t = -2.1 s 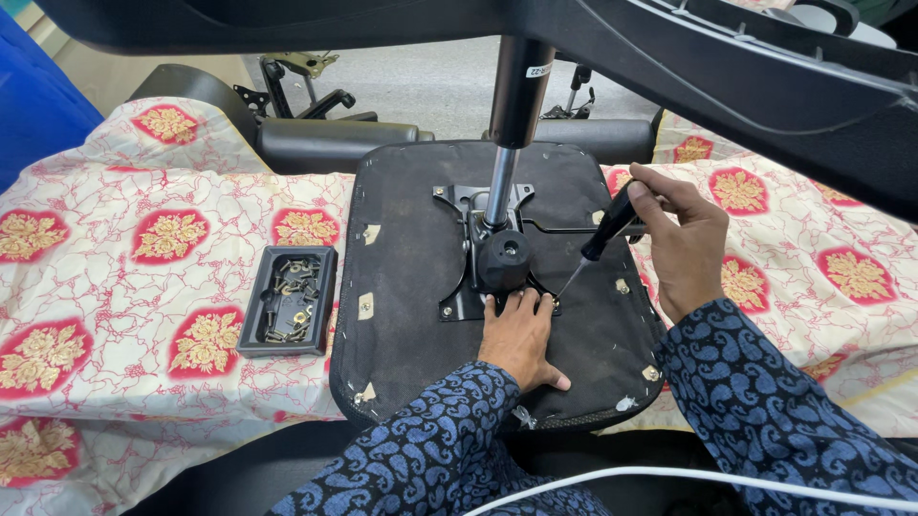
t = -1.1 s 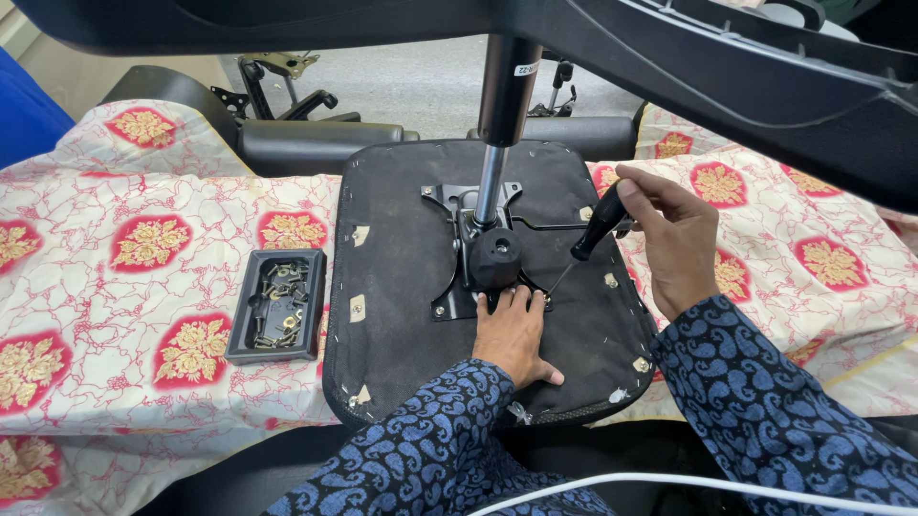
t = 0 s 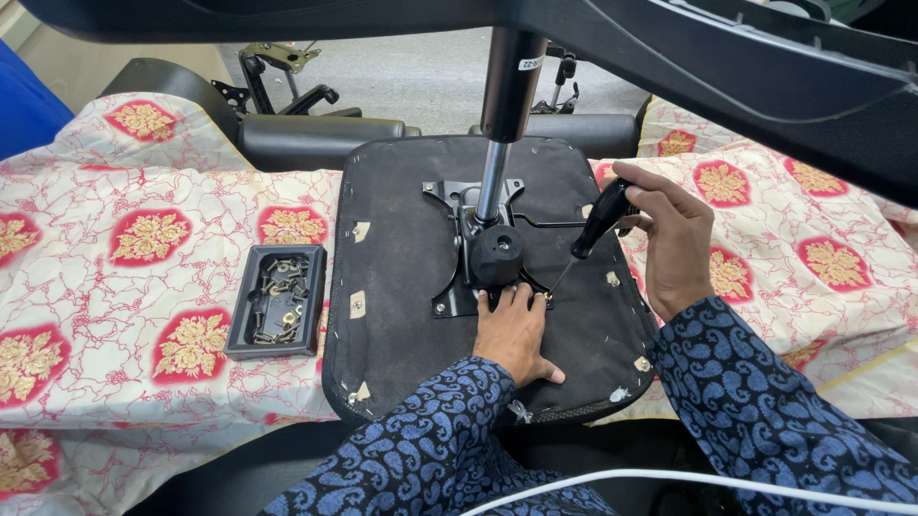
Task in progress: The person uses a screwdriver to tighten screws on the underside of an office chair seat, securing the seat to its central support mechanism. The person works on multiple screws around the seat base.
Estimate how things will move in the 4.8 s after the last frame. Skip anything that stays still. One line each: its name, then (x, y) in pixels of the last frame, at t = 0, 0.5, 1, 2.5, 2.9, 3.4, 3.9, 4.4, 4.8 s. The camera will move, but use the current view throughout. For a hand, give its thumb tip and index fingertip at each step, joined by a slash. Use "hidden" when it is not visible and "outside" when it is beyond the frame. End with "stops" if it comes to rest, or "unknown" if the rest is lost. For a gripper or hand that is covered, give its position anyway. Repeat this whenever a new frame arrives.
right hand: (634, 193)/(618, 172) (641, 192)/(617, 173) (639, 189)/(619, 176) (615, 190)/(612, 179) (627, 194)/(616, 173) (628, 192)/(616, 172) (620, 187)/(614, 177) (611, 189)/(613, 178) (624, 185)/(617, 177)

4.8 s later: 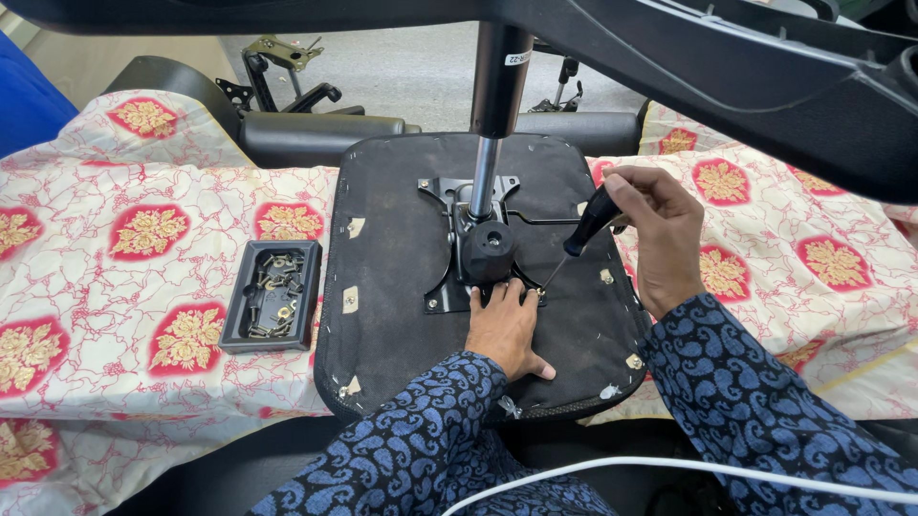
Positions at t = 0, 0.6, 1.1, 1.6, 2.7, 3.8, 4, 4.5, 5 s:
black-handled screwdriver: (585, 228) (586, 228) (588, 226) (588, 226) (584, 229) (593, 237) (593, 235) (689, 222) (675, 277)
right hand: (613, 181)/(607, 173) (608, 188)/(610, 173) (623, 188)/(618, 167) (632, 187)/(615, 166) (616, 194)/(619, 165) (632, 195)/(631, 165) (617, 198)/(628, 167) (758, 243)/(754, 239) (666, 306)/(685, 324)

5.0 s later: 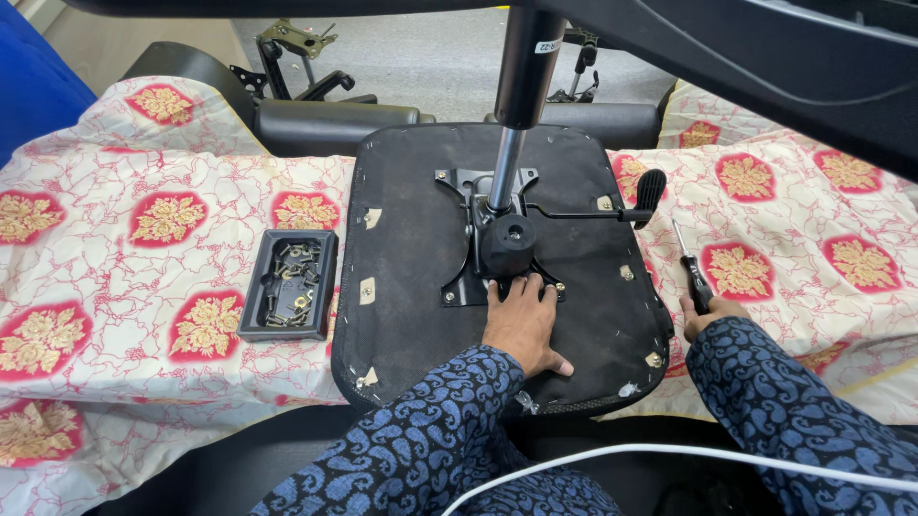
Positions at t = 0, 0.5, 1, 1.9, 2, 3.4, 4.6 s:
black-handled screwdriver: (693, 272) (683, 256) (687, 274) stops
left hand: (568, 378)/(548, 289) (568, 379)/(548, 288) (567, 377)/(542, 284) (566, 376)/(539, 276) (566, 376)/(539, 276) (568, 374)/(546, 272) (293, 269)/(292, 277)
right hand: (682, 301)/(701, 320) (681, 259)/(675, 264) (555, 285)/(556, 279) (554, 290)/(559, 278) (557, 289)/(550, 275) (559, 281)/(557, 271) (355, 266)/(348, 264)

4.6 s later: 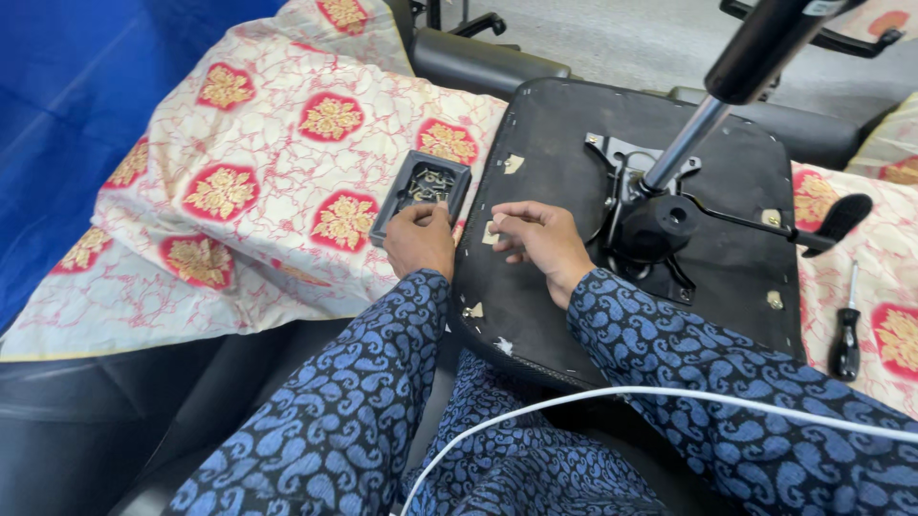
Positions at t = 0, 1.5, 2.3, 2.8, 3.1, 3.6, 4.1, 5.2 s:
black-handled screwdriver: (848, 328) (848, 328) (859, 332) outside outside outside outside outside
small brass screw: (775, 298) (775, 298) (775, 298) (775, 298) (775, 298) (798, 324) (801, 321) (806, 319)
left hand: (442, 203)/(437, 211) (720, 384)/(717, 350) (734, 415)/(768, 313) (741, 420)/(775, 321) (735, 416)/(772, 312) (721, 406)/(799, 316) stops
right hand: (501, 218)/(493, 214) (803, 333)/(794, 338) (828, 354)/(855, 366) outside outside outside outside outside

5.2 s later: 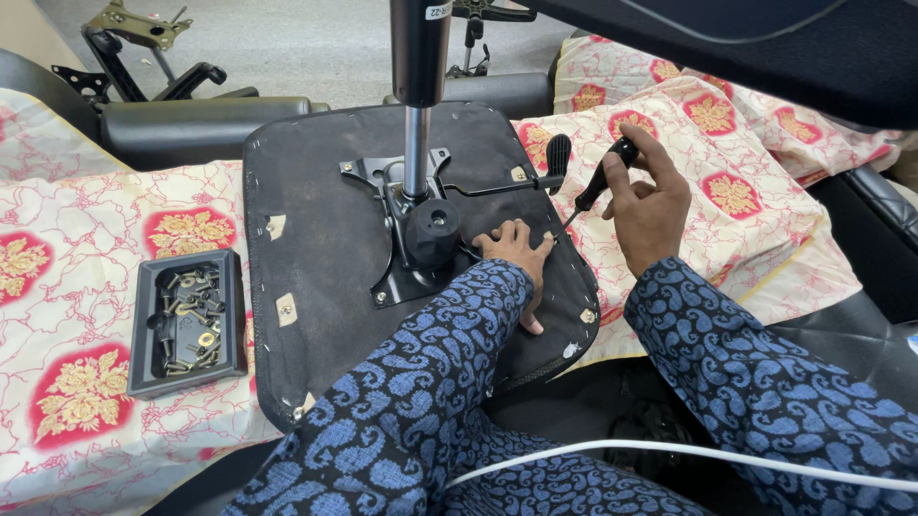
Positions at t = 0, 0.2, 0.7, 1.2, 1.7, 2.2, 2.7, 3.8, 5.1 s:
left hand: (532, 339)/(549, 235) (526, 334)/(548, 236) (528, 335)/(547, 240) (526, 333)/(548, 234) (525, 336)/(547, 233) (527, 335)/(547, 237) (529, 335)/(550, 235) (524, 331)/(549, 235) (521, 319)/(547, 233)
right hand: (609, 161)/(623, 125) (600, 160)/(619, 127) (605, 156)/(622, 127) (618, 151)/(628, 129) (619, 141)/(623, 133) (629, 135)/(633, 119) stops

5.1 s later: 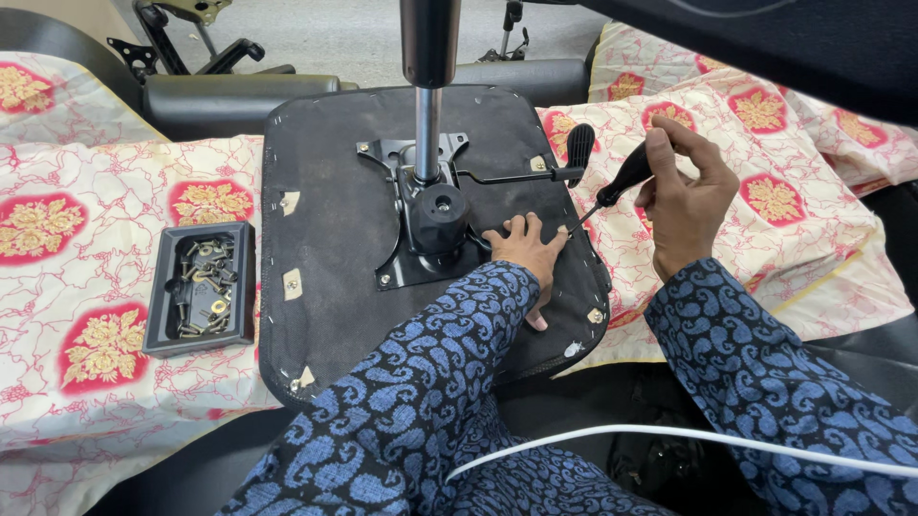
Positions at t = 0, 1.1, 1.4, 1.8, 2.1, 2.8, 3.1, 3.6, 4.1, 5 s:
black-handled screwdriver: (620, 183) (621, 179) (618, 179) (619, 174) (616, 175) (606, 170) (600, 176) (615, 177) stops
right hand: (654, 135)/(656, 120) (653, 126)/(662, 109) (659, 134)/(654, 112) (654, 128)/(657, 107) (645, 120)/(648, 107) (637, 128)/(631, 107) (609, 123)/(614, 114) (657, 135)/(648, 151) (649, 141)/(645, 125) (660, 146)/(643, 122)

